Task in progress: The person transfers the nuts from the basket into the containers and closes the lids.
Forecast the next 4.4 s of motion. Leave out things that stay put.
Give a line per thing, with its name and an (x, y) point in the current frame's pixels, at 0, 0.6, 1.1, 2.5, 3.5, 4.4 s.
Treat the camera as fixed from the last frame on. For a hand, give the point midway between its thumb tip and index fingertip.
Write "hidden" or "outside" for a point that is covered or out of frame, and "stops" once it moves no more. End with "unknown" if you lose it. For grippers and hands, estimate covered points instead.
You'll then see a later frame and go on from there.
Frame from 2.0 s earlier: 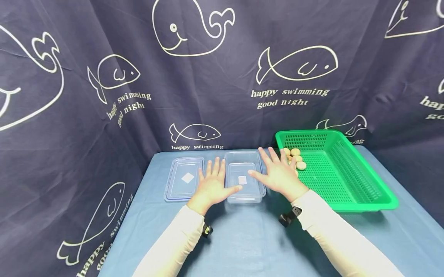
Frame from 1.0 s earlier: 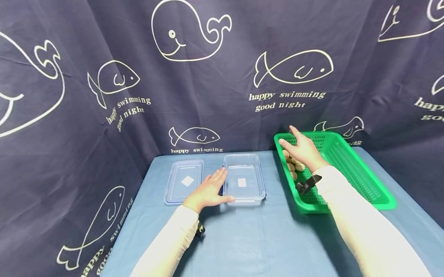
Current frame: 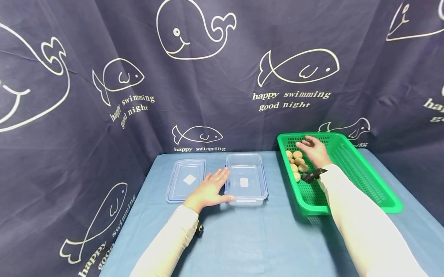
round tan nut: (298, 155) (298, 155) (296, 155) (297, 149) (290, 141) (265, 144)
right hand: (307, 139) (305, 144) (303, 150) (301, 148) (294, 138) (270, 142)

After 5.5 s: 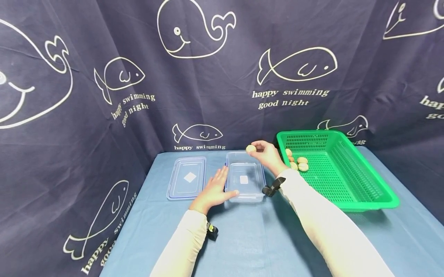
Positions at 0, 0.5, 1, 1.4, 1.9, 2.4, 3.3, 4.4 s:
round tan nut: (250, 149) (247, 151) (246, 152) (244, 155) (243, 156) (238, 158) (236, 163) (235, 164)
right hand: (255, 149) (251, 150) (250, 152) (247, 155) (247, 156) (242, 158) (240, 162) (238, 164)

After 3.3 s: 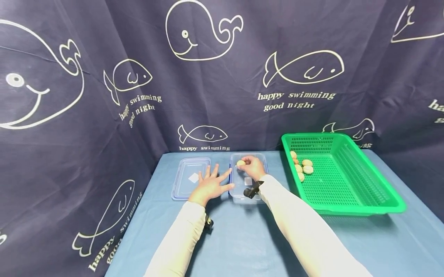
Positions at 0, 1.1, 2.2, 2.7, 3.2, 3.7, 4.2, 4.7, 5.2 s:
round tan nut: (307, 162) (307, 162) (307, 162) (307, 162) (307, 162) (307, 162) (306, 162) (304, 151) (295, 143)
right hand: (244, 164) (242, 165) (274, 134) (298, 136) (304, 146) (309, 157) (310, 161) (306, 148) (297, 140)

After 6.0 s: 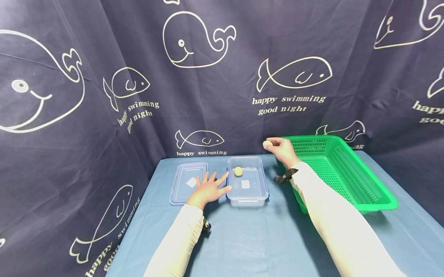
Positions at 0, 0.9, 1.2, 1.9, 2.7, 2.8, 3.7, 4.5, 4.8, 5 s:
round tan nut: (267, 145) (252, 160) (253, 164) (243, 181) stops
right hand: (270, 142) (256, 158) (256, 162) (256, 162) (276, 139) (281, 139) (304, 152) (308, 168) (308, 173) (308, 173)

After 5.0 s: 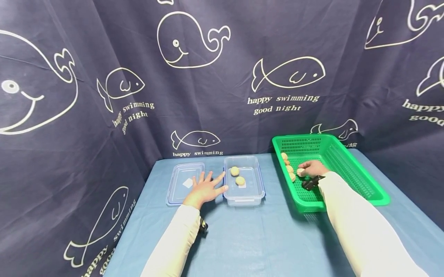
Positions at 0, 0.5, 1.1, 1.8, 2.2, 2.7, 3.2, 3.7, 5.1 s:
round pale nut: (301, 172) (297, 160) (282, 150) (259, 151) (250, 155) (247, 163) (245, 169) (256, 194) (256, 194)
right hand: (303, 171) (299, 159) (284, 148) (263, 150) (254, 154) (251, 162) (248, 168) (248, 167) (290, 141)

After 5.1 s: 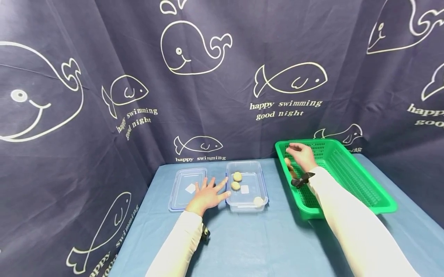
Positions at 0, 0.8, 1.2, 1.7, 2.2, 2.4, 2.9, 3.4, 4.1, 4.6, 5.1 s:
round tan nut: (287, 161) (287, 161) (287, 161) (289, 163) (288, 160) (287, 156) (286, 151) (275, 149) (258, 154) (254, 160) (247, 186)
right hand: (292, 146) (293, 155) (292, 159) (291, 164) (291, 159) (291, 156) (289, 150) (277, 147) (261, 153) (256, 160) (258, 160)

